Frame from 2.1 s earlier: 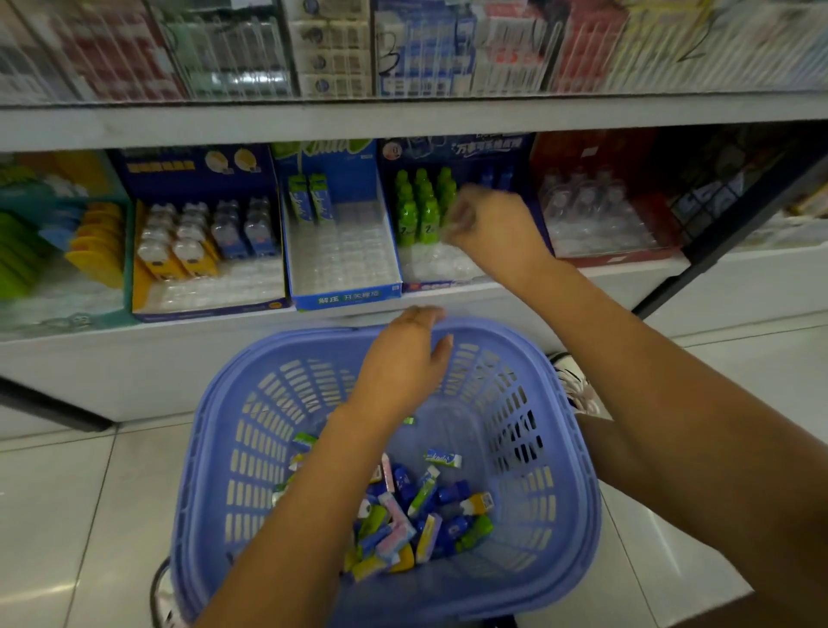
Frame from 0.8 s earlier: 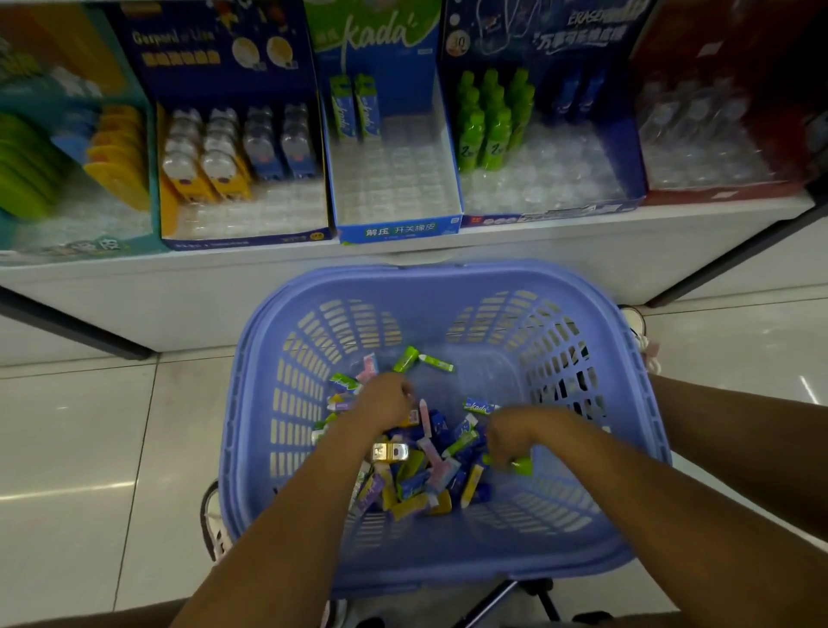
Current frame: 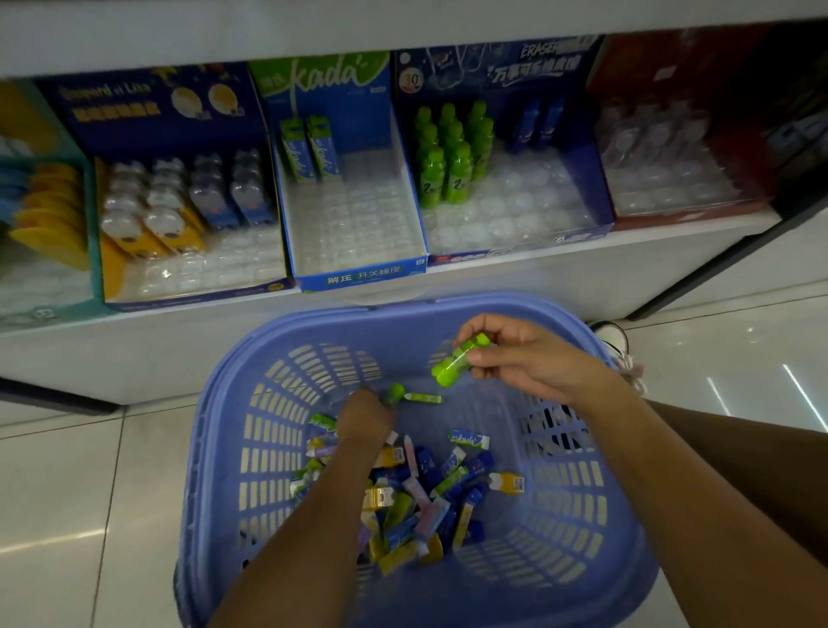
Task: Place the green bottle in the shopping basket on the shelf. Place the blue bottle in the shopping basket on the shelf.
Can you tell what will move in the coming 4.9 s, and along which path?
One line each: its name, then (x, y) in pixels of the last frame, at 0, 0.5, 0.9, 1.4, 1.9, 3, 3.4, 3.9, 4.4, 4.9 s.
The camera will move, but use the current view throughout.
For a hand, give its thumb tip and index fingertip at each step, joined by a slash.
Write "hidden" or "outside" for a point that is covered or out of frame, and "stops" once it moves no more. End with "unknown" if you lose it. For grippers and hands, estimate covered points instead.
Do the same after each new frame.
green bottle: (459, 360) (497, 289) (506, 156) (485, 172) (489, 166) stops
green bottle: (393, 392) (444, 358) (446, 292) (407, 260) (425, 262) (433, 199) stops
blue bottle: (477, 464) (477, 464) (477, 464) (477, 464) (477, 464) (477, 464) (477, 464) (460, 456) (472, 414) (477, 367)
left hand: (393, 400)/(379, 407) (446, 357)/(432, 350) (443, 291)/(435, 285) (401, 241)/(411, 219) (453, 275)/(430, 243) (461, 295)/(447, 240) (442, 388)/(431, 405) (405, 486)/(402, 487) (431, 461)/(421, 452) (427, 474)/(426, 448)
right hand: (468, 354)/(458, 344) (506, 295)/(501, 264) (518, 163)/(506, 129) (503, 167)/(481, 142) (431, 227)/(436, 212) (431, 199)/(430, 168) (456, 384)/(456, 372) (485, 468)/(488, 475) (470, 418)/(464, 404) (483, 362)/(474, 351)

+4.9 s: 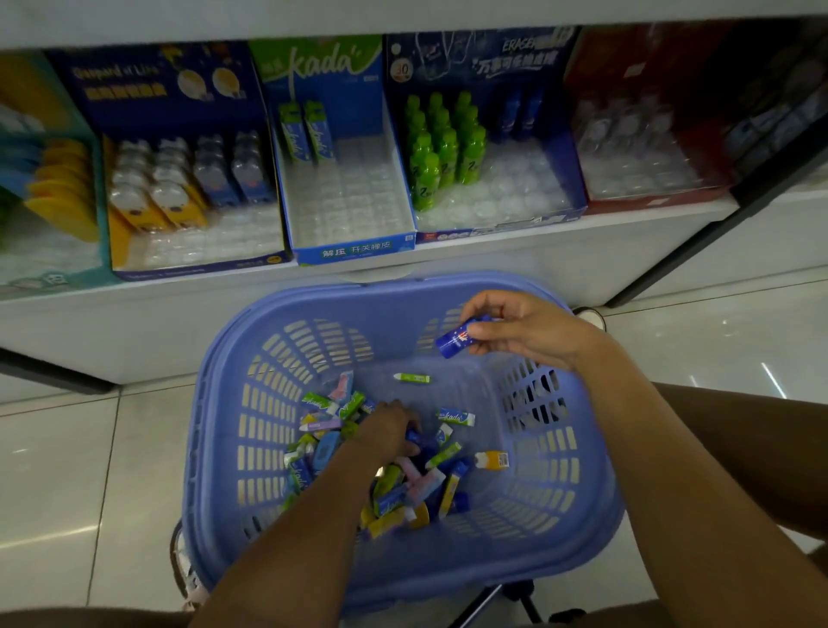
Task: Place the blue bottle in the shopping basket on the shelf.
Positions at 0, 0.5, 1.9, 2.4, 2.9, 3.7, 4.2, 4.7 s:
blue bottle: (462, 337) (558, 174) (494, 99) (493, 101) (493, 104) stops
blue bottle: (413, 436) (500, 294) (479, 200) (471, 191) (477, 190) (490, 190) (510, 123) (495, 127)
left hand: (416, 447)/(416, 424) (499, 290)/(491, 288) (479, 211)/(485, 204) (473, 217)/(478, 206) (478, 213)/(481, 206) (502, 225)/(481, 199) (500, 257)/(472, 193) (492, 261)/(473, 198)
right hand: (468, 331)/(459, 321) (566, 170)/(570, 149) (481, 108)/(480, 81) unknown

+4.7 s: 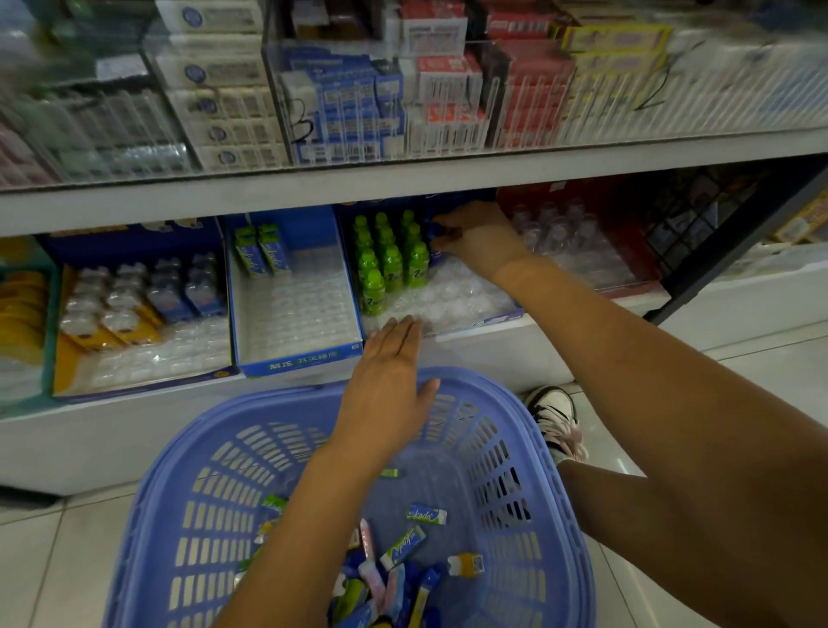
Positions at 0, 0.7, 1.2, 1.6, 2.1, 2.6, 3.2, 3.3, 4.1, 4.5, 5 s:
blue bottle: hidden (421, 580) (421, 580) (413, 558) (426, 435) (476, 282) (458, 240) stops
blue bottle: hidden hidden hidden (354, 571) (398, 426) (400, 352) (403, 346) (407, 348) (460, 281) (479, 231) (477, 235)
left hand: (438, 366)/(417, 307) (340, 585)/(347, 562) (340, 583)/(336, 582) (361, 544)/(352, 557) (406, 430)/(416, 432) (409, 354)/(420, 354) (411, 345)/(407, 353) (416, 347)/(418, 344) (430, 356)/(425, 314) (427, 370)/(409, 309) (427, 372)/(411, 312)
right hand: (436, 241)/(434, 224) (446, 574)/(447, 559) (422, 603)/(402, 558) (410, 572)/(409, 557) (421, 416)/(424, 408) (481, 271)/(485, 258) (452, 238)/(456, 217) (453, 239)/(456, 216) (462, 274)/(456, 255) (476, 222)/(475, 203) (474, 234)/(476, 209)

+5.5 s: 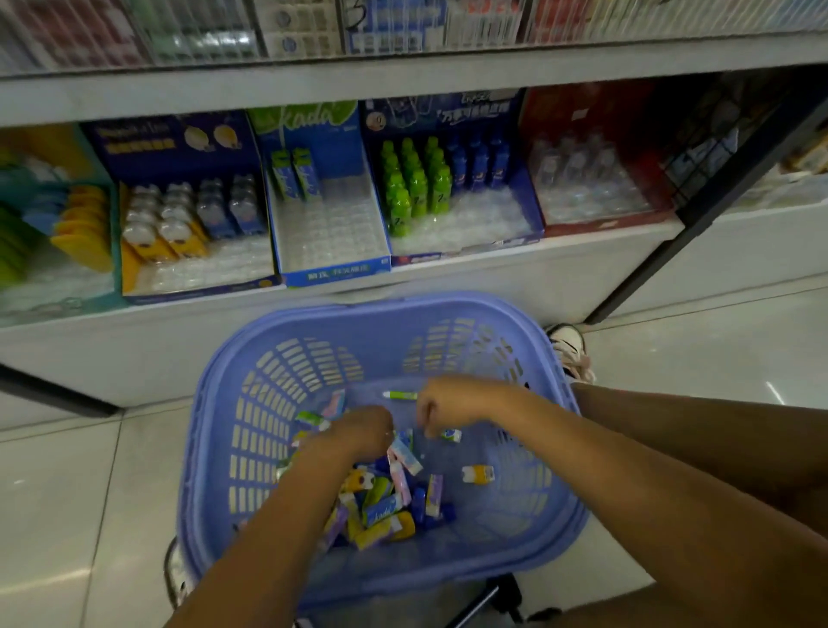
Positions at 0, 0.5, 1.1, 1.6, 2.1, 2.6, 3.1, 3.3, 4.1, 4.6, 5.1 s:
blue bottle: (419, 505) (422, 511) (443, 481) (439, 340) (472, 257) (467, 179) (462, 192) stops
blue bottle: hidden (382, 465) (410, 463) (396, 320) (434, 263) (447, 261) (432, 261) (432, 250) (491, 193) (485, 186) (485, 187)
left hand: (382, 433)/(384, 445) (367, 484)/(367, 479) (414, 446)/(405, 455) (399, 311)/(409, 330) (426, 258)/(453, 267) (438, 252)/(442, 281) (426, 248)/(437, 257) (419, 246)/(433, 254) (453, 252)/(444, 224) (454, 284)/(434, 231) (434, 326)/(437, 321)
right hand: (427, 429)/(422, 428) (448, 517)/(428, 496) (420, 482)/(436, 470) (446, 330)/(428, 313) (492, 239)/(487, 235) (469, 177)/(467, 157) (461, 190)/(457, 166) (461, 190)/(460, 165) (495, 183)/(501, 167) (482, 184)/(481, 160) (448, 286)/(457, 281)

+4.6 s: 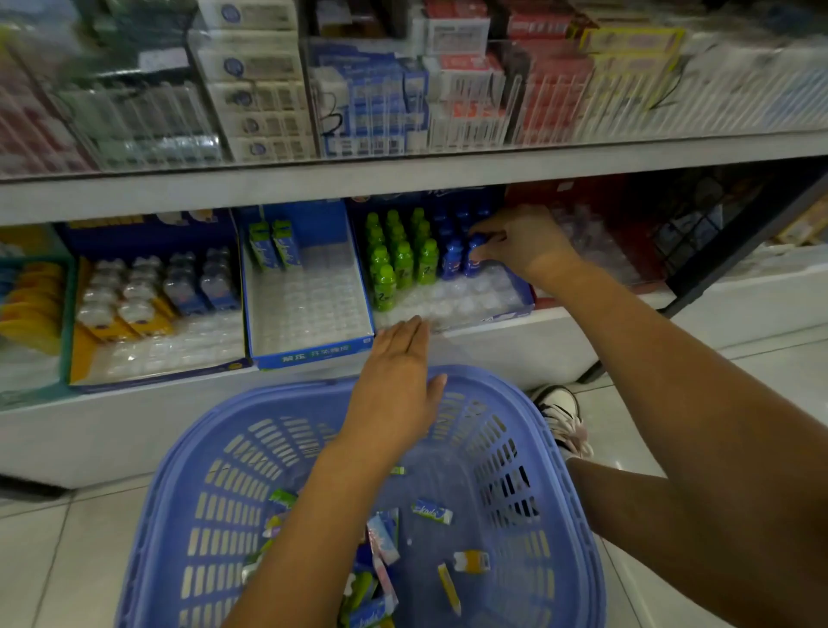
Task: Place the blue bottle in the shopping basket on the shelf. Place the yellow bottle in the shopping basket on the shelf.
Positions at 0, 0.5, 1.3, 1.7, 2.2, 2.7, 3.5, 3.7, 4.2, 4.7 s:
yellow bottle with white cap: (471, 561) (471, 561) (447, 552) (423, 461) (446, 374) (334, 324) (141, 333) (145, 337) hidden hidden
yellow bottle with white cap: (351, 539) (351, 539) (351, 539) (356, 525) (408, 406) (254, 353) (13, 399) (27, 402) (48, 390) (98, 341)
left hand: (444, 363)/(423, 305) (423, 407)/(426, 399) (337, 529)/(336, 535) (357, 513)/(340, 526) (408, 389)/(409, 409) (271, 327)/(275, 356) (19, 389)/(40, 399) (7, 400)/(34, 399) (8, 369)/(61, 358) (113, 399)/(114, 366)
right hand: (472, 254)/(471, 229) (438, 366)/(448, 359) (445, 552)/(452, 544) (404, 458)/(408, 454) (447, 372)/(446, 365) (338, 326)/(334, 307) (146, 335)/(137, 315) (152, 336)/(147, 323) (55, 393)/(15, 358) (79, 332)/(96, 314)

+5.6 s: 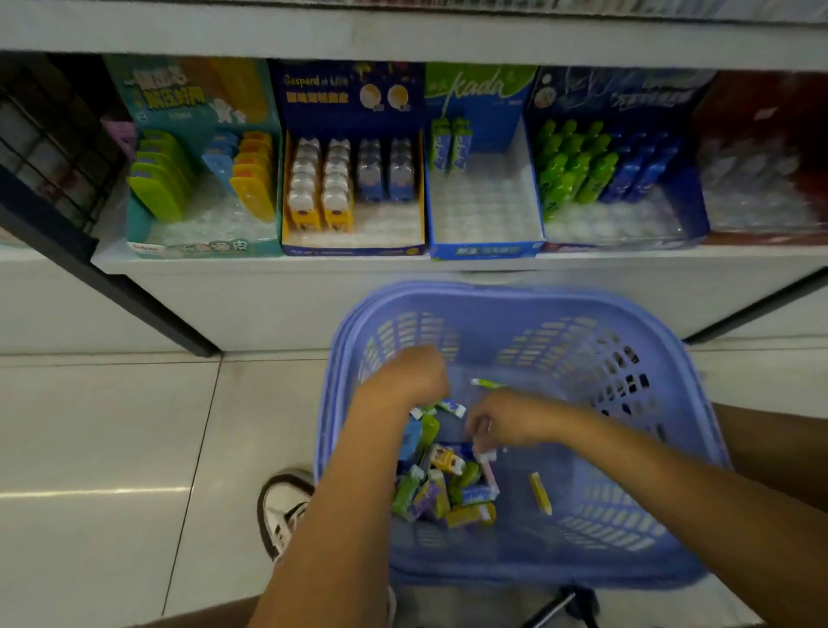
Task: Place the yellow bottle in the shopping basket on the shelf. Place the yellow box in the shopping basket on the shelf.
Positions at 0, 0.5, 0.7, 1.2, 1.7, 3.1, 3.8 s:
rounded yellow box: (485, 514) (485, 514) (477, 525) (459, 514) (458, 520) (260, 207) (258, 212)
yellow and lilac pack: (466, 515) (455, 474) (451, 458) (440, 416) (442, 357) (210, 293) (230, 294)
left hand: (440, 386)/(432, 397) (466, 528)/(467, 491) (461, 528)/(458, 517) (442, 428)/(435, 425) (455, 352)/(453, 354) (186, 268)/(231, 267) (216, 276)/(249, 262)
right hand: (475, 445)/(472, 442) (499, 528)/(502, 519) (476, 532)/(485, 524) (473, 509)/(459, 492) (471, 525)/(485, 512) (258, 188)/(248, 172) (248, 197)/(258, 195)

